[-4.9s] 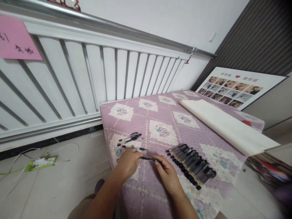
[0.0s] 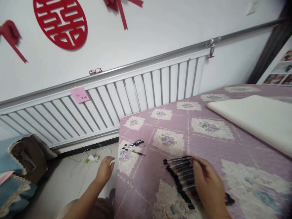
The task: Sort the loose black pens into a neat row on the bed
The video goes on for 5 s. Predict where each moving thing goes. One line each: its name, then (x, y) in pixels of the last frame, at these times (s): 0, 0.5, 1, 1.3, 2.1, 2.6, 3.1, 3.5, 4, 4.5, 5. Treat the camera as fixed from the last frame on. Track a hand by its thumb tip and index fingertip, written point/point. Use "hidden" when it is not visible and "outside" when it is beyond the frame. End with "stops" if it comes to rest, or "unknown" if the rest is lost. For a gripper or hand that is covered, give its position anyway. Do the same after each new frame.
clear gel pen with black grip: (135, 152) (137, 153) (139, 172) (138, 173) (138, 173) (140, 174) (138, 175) (138, 176) (139, 177) stops
small silver pen tip: hidden hidden hidden hidden (143, 183) (149, 176) (155, 170) (151, 174) (149, 175) (149, 177) (149, 179)
left hand: (113, 162)/(115, 159) (133, 154)/(136, 153) (135, 172)/(139, 168) (133, 161)/(134, 161) (141, 181)/(145, 186) (136, 177)/(138, 171) (136, 178)/(138, 176) (138, 178)/(139, 178) (138, 180)/(139, 176) (138, 181)/(140, 178) (139, 181)/(143, 178)
right hand: (194, 163)/(191, 158) (166, 168)/(163, 164) (161, 170)/(157, 168) (160, 170)/(156, 167) (145, 183)/(142, 184) (155, 174)/(150, 169) (156, 171)/(153, 169) (152, 174)/(150, 171) (150, 176)/(147, 174) (151, 179)/(147, 176) (151, 180)/(146, 179)

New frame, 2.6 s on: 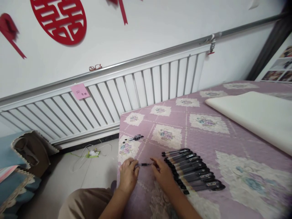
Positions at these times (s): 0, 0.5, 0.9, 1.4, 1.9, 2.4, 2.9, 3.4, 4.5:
small silver pen tip: (149, 167) (154, 161) (150, 165) (148, 166) (149, 167) stops
left hand: (137, 168)/(138, 163) (137, 168)/(139, 167) (139, 168)/(139, 169) (138, 170)/(140, 167) (138, 171)/(140, 168) (140, 171)/(143, 169) stops
right hand: (154, 165)/(149, 161) (155, 162)/(153, 160) (152, 165)/(149, 162) (150, 166)/(147, 165) (151, 169)/(146, 166) (151, 170)/(146, 169) (150, 169)/(149, 171) stops

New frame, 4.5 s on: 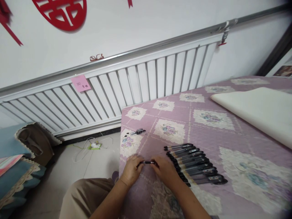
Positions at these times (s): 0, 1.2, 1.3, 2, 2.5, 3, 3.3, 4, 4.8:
clear gel pen with black grip: (143, 162) (143, 162) (143, 162) (143, 162) (143, 162) (143, 161) (147, 159) (160, 161) (160, 169)
black and clear pen cap: hidden hidden hidden hidden hidden (141, 131) (141, 131) (144, 130) (143, 148)
small silver pen tip: (152, 162) (152, 162) (152, 162) (152, 162) (152, 162) (151, 159) (156, 154) (155, 147) (152, 152)
left hand: (142, 164)/(146, 161) (143, 164)/(146, 161) (143, 164)/(146, 161) (142, 164)/(146, 161) (143, 164)/(146, 162) (142, 163)/(146, 160) (140, 157)/(143, 153) (142, 132)/(143, 131) (145, 149)/(144, 149)
right hand: (152, 163)/(151, 162) (152, 163)/(151, 162) (152, 163)/(151, 163) (152, 163)/(151, 162) (152, 162)/(151, 164) (150, 162)/(147, 156) (150, 156)/(149, 157) (155, 150)/(154, 153) (153, 157)/(151, 157)

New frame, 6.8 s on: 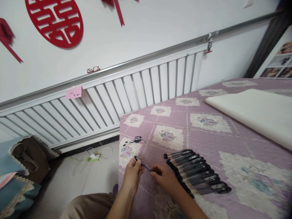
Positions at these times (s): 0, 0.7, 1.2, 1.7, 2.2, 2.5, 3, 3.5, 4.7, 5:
clear gel pen with black grip: (148, 170) (151, 173) (157, 173) (161, 160) (180, 154) (177, 154) stops
clear gel pen with black grip: (132, 142) (132, 142) (132, 142) (132, 142) (132, 142) (132, 142) (132, 142) (135, 141) (136, 146) (141, 140)
black and clear pen cap: (138, 160) (143, 164) (156, 161) (170, 152) (188, 152) stops
left hand: (142, 159)/(141, 160) (151, 167)/(149, 167) (157, 174)/(159, 170) (157, 167)/(160, 167) (177, 163)/(178, 164) (172, 164)/(173, 161) (135, 147)/(134, 143) (135, 147)/(134, 144) (136, 147)/(137, 145) (142, 142)/(142, 139)
right hand: (151, 173)/(151, 174) (150, 176)/(147, 171) (157, 172)/(155, 171) (180, 158)/(180, 154) (204, 156)/(202, 153) (189, 156)/(187, 152) (159, 165)/(155, 165) (154, 167)/(151, 166) stops

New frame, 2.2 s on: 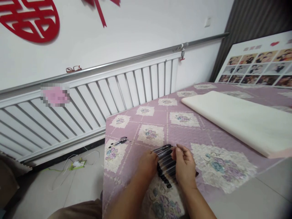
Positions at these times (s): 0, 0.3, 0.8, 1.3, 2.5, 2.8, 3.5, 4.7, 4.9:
clear gel pen with black grip: (118, 144) (118, 144) (118, 144) (119, 141) (121, 145) (125, 140) (127, 157) (127, 180) (126, 180)
small silver pen tip: hidden hidden hidden hidden hidden hidden (132, 157) (136, 170) (136, 172)
left hand: (158, 157)/(159, 158) (153, 159)/(155, 156) (121, 147)/(120, 143) (121, 147)/(120, 144) (122, 147)/(122, 145) (127, 141)/(128, 139) (130, 157)/(132, 156) (127, 180)/(130, 175) (127, 180)/(131, 175)
right hand: (177, 147)/(177, 145) (166, 149)/(165, 146) (142, 161)/(139, 161) (138, 164)/(134, 163) (137, 164)/(134, 165) (137, 164)/(135, 165) (138, 163)/(135, 163) (137, 170)/(136, 170) (136, 171)/(135, 171)

